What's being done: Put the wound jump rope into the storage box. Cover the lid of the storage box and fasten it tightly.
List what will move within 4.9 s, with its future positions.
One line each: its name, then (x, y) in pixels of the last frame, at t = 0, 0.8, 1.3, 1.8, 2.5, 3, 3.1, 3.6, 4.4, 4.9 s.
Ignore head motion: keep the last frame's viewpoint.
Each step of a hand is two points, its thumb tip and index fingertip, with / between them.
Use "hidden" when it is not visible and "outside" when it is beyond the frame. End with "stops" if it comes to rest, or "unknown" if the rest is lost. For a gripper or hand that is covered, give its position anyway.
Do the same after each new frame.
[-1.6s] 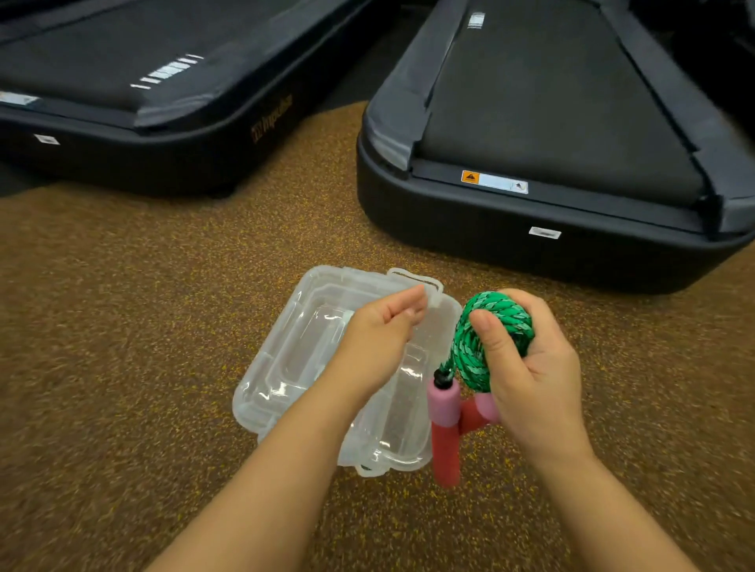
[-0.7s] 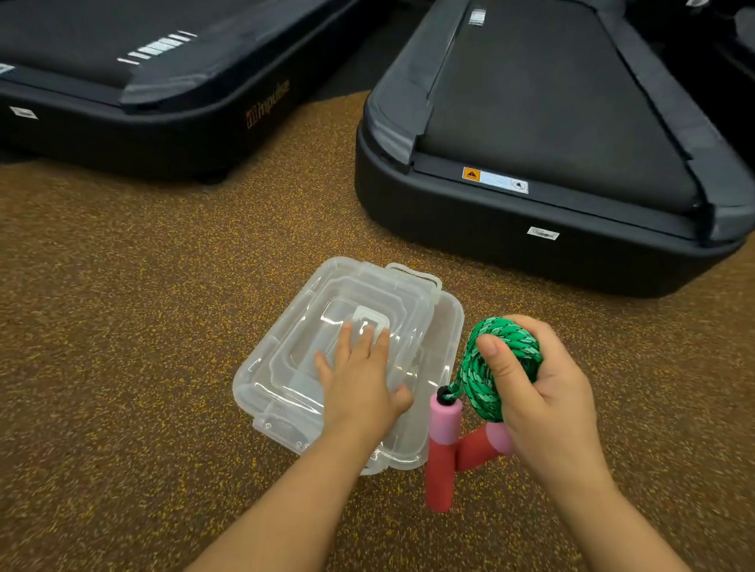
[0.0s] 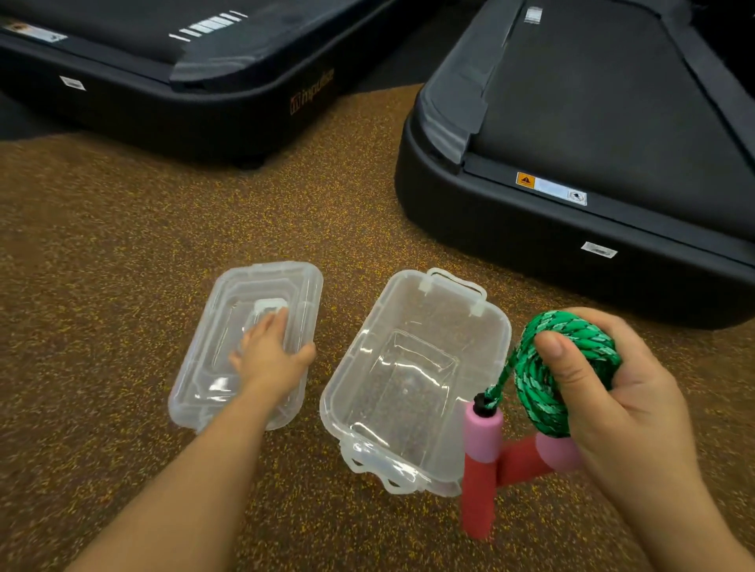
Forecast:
green jump rope with red and pink handles: (531, 413) (504, 405) (527, 358) (449, 349) (416, 369) (409, 379) (406, 378) (414, 376) (418, 367) (401, 383)
clear plastic box lid with handle: (248, 344) (280, 363) stops
left hand: (311, 343)/(282, 304) (385, 285)/(440, 292) (523, 431)/(526, 379) (452, 388)/(446, 357) (430, 405)/(420, 374) (426, 404)/(406, 378) (421, 397)/(397, 370) (420, 382)/(414, 373) (399, 358)/(394, 337) (270, 329)/(286, 294)
right hand: (538, 332)/(544, 328) (500, 333)/(501, 325) (578, 241)/(565, 250) (478, 262)/(476, 267) (429, 307)/(434, 313) (424, 325)/(432, 345) (425, 325)/(430, 349) (421, 376)/(462, 361) (412, 363)/(456, 342) (308, 338)/(332, 275)

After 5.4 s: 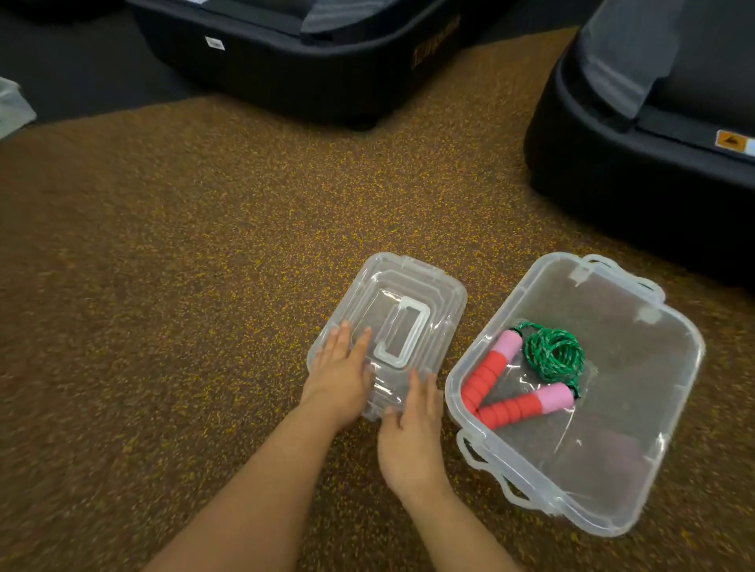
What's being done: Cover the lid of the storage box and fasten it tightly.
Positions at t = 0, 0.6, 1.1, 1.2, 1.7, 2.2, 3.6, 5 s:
clear plastic box lid with handle: (389, 333) (388, 333) (388, 312) (379, 296) (585, 317) (580, 377) (552, 389) (572, 384)
left hand: (368, 358)/(364, 320) (385, 375)/(370, 334) (347, 311)/(341, 313) (336, 299)/(332, 308) (504, 291)/(489, 289) (522, 336)/(488, 321) (642, 270)/(635, 244) (614, 387)/(611, 335)
right hand: (393, 401)/(416, 359) (382, 405)/(422, 367) (367, 370)/(388, 347) (370, 367)/(390, 337) (642, 420)/(670, 379) (623, 475)/(652, 453) (681, 303)/(685, 289) (632, 368)/(627, 328)

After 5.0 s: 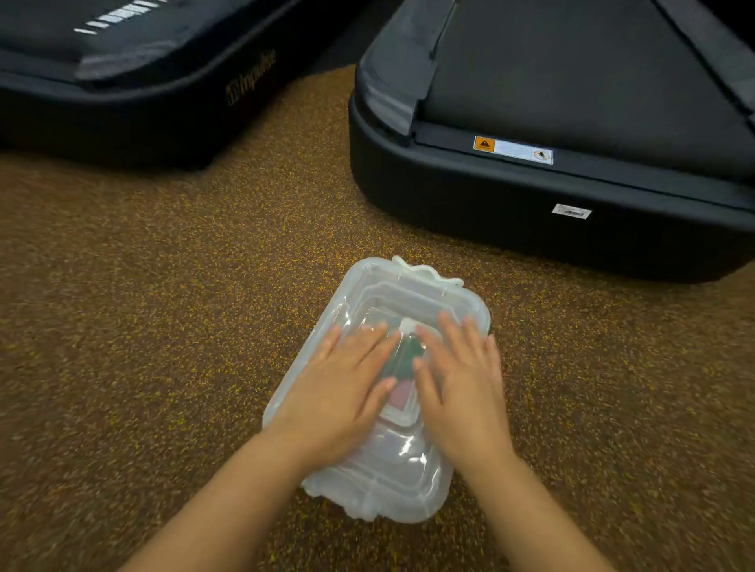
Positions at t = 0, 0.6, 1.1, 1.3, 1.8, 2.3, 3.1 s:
left hand: (397, 380)/(403, 330) (322, 519)/(361, 417) (300, 521)/(352, 421) (298, 475)/(351, 415) (295, 497)/(320, 420) (297, 480)/(319, 422) (383, 434)/(364, 373)
right hand: (417, 356)/(417, 319) (375, 552)/(370, 458) (366, 535)/(377, 458) (379, 516)/(376, 458) (354, 533)/(369, 458) (369, 513)/(371, 458) (421, 473)/(458, 415)

